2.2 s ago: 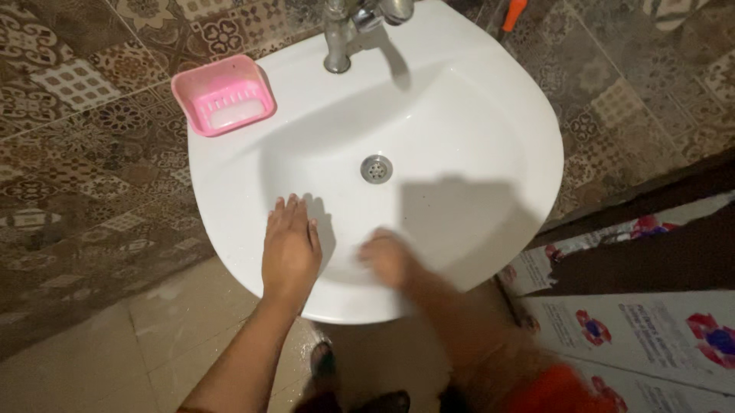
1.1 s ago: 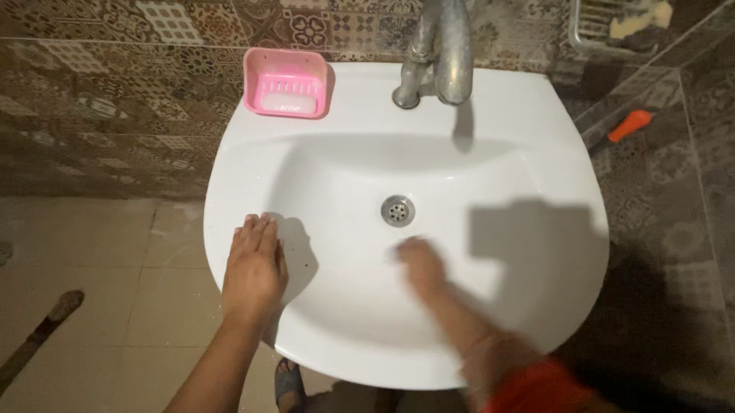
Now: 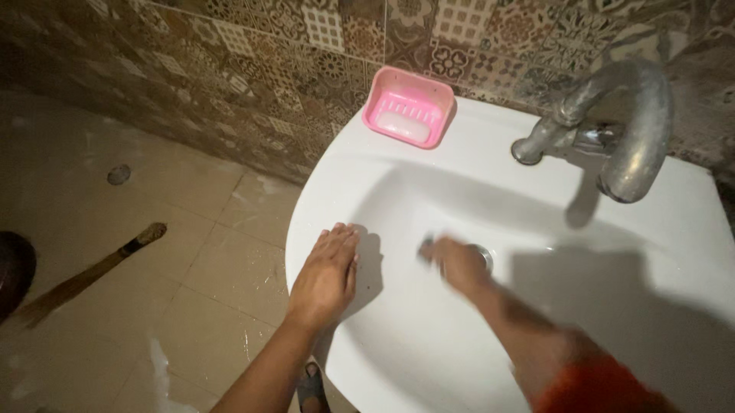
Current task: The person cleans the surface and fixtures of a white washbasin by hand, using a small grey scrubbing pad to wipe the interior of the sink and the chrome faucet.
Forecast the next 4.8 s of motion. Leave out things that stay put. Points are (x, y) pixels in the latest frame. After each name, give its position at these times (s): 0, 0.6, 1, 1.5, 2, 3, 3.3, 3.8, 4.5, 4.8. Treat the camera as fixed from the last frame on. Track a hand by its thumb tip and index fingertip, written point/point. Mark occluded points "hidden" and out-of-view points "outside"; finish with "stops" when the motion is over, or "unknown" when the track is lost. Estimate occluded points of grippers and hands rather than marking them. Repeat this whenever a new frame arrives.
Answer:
small grey scrubbing pad: (427, 249) (413, 289) (386, 243) (331, 273) (313, 282) (316, 302) outside outside (482, 386) (552, 340)
left hand: (355, 255)/(357, 233) (356, 253)/(358, 230) (351, 248)/(354, 222) (298, 204)/(323, 188) (247, 206)/(270, 187) (273, 272)/(297, 245) (370, 313)/(372, 294) (403, 347)/(383, 331) (405, 354)/(393, 346) (404, 356)/(392, 347)
right hand: (430, 254)/(425, 257) (420, 293)/(420, 299) (388, 259)/(382, 249) (345, 282)/(328, 276) (313, 275)/(326, 284) (335, 318)/(321, 306) outside outside (483, 398)/(483, 395) (538, 358)/(534, 357)

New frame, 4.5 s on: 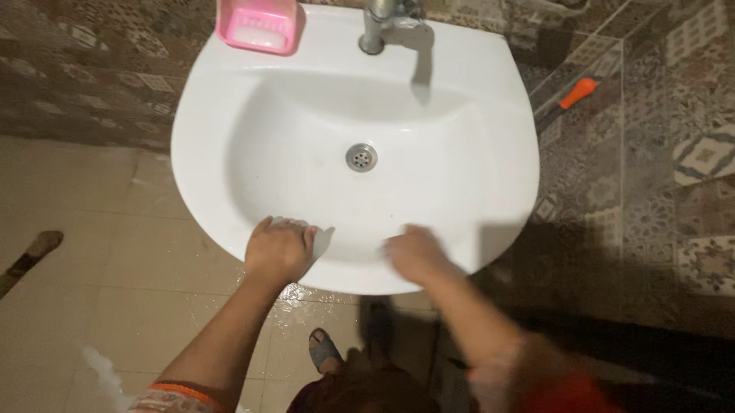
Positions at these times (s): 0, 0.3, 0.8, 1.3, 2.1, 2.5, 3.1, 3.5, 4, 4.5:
small grey scrubbing pad: (388, 247) (439, 200) (370, 207) (311, 215) (427, 123) (301, 111) (299, 143) (355, 148) (327, 144) (385, 236)
left hand: (311, 229)/(305, 233) (308, 227)/(302, 231) (304, 222)/(300, 224) (304, 217)/(301, 216) (302, 213)/(299, 215) (310, 216)/(305, 213) (303, 217)/(297, 214) (303, 214)/(297, 213) (305, 213)/(301, 213) (304, 224)/(298, 226)
right hand: (390, 254)/(391, 254) (431, 218)/(430, 219) (377, 207)/(370, 206) (333, 210)/(327, 211) (423, 128)/(422, 131) (304, 123)/(307, 115) (316, 155)/(311, 155) (358, 155)/(357, 150) (332, 144)/(330, 153) (395, 239)/(382, 232)

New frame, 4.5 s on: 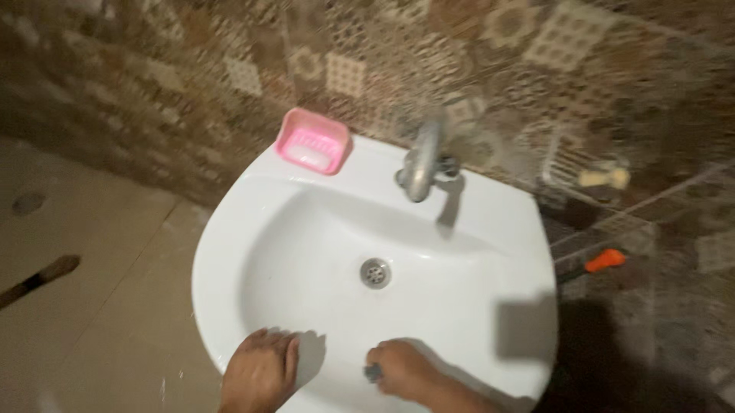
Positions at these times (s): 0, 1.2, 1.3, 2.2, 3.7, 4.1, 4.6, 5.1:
small grey scrubbing pad: (373, 372) (550, 226) (539, 228) (508, 192) (514, 282) (512, 361) (524, 368) (507, 358)
right hand: (383, 378)/(372, 366) (550, 234)/(558, 218) (537, 230)/(540, 224) (511, 196)/(505, 193) (523, 290)/(511, 285) (513, 372)/(507, 364) (533, 363)/(518, 374) (504, 370)/(509, 383)

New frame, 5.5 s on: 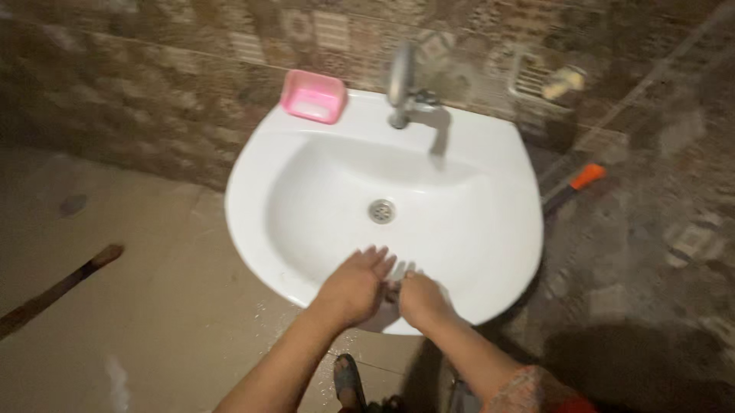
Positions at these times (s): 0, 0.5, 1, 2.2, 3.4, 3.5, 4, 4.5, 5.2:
small grey scrubbing pad: (393, 291) (311, 258) (319, 190) (349, 109) (314, 122) (368, 126) (381, 130) (394, 134) (394, 133)
pink soap dish with white soap: (314, 96) (314, 96) (314, 96) (213, 81) (207, 84) (212, 84) (235, 87) (261, 91) (311, 99)
left hand: (386, 282)/(393, 253) (298, 235)/(291, 226) (285, 163)/(283, 154) (200, 108)/(207, 114) (185, 105)/(196, 116) (190, 104)/(201, 115) (212, 104)/(221, 112) (237, 100)/(242, 116) (287, 110)/(289, 118)
right hand: (405, 295)/(403, 298) (314, 272)/(308, 267) (319, 198)/(319, 199) (350, 114)/(348, 114) (317, 128)/(314, 130) (366, 130)/(366, 129) (395, 121)/(396, 121) (404, 143)/(397, 137) (412, 131)/(418, 127)

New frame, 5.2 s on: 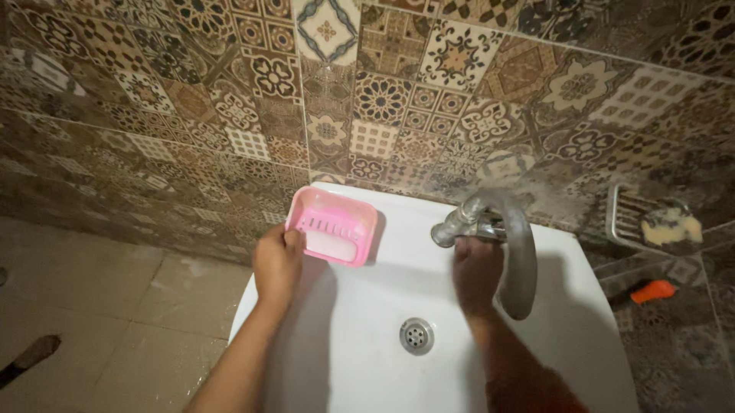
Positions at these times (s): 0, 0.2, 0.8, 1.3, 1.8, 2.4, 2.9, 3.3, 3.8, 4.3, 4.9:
small grey scrubbing pad: (433, 248) (434, 250) (301, 262) (257, 258) (262, 322) (388, 251) (556, 305) (459, 209) (483, 310) (483, 259) (485, 207)
pink soap dish with white soap: (332, 226) (329, 217) (198, 228) (170, 245) (183, 237) (299, 231) (332, 210) stops
left hand: (295, 233)/(296, 237) (295, 231)/(300, 231) (157, 249)/(172, 254) (121, 265)/(141, 273) (131, 257)/(148, 257) (261, 237)/(269, 250) (305, 219)/(296, 218) (458, 277)/(490, 292) (453, 327)/(484, 329) (420, 346)/(456, 346) (471, 331)/(477, 305)
right hand: (454, 244)/(461, 239) (434, 260)/(440, 250) (293, 262)/(306, 277) (250, 260)/(266, 276) (262, 328)/(277, 347) (382, 262)/(392, 246) (556, 321)/(556, 288) (470, 204)/(463, 190) (500, 352)/(471, 336) (495, 260)/(473, 246) (503, 196)/(475, 201)

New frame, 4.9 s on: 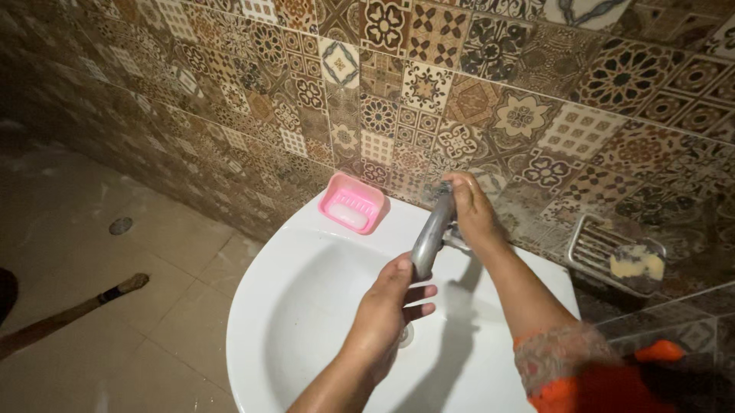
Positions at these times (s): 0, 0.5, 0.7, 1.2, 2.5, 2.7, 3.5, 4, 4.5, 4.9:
small grey scrubbing pad: (441, 190) (447, 192) (448, 191) (451, 187) hidden hidden (430, 228) (405, 253) (397, 268) (396, 269)
left hand: (398, 265)/(417, 260) (410, 263)/(416, 256) (407, 263)/(416, 256) (417, 257)/(421, 249) (412, 252)/(418, 246) (405, 252)/(419, 241) (401, 253)/(426, 243) (405, 262)/(427, 251) (412, 269)/(428, 254) (410, 273)/(426, 254)
right hand: (454, 183)/(436, 185) (458, 189)/(433, 185) (405, 264)/(404, 252) (462, 192)/(449, 186) (442, 216)/(428, 205) (419, 242)/(408, 236) (435, 255)/(434, 234) (412, 269)/(412, 249) (407, 278)/(406, 264) (406, 275)/(407, 262)

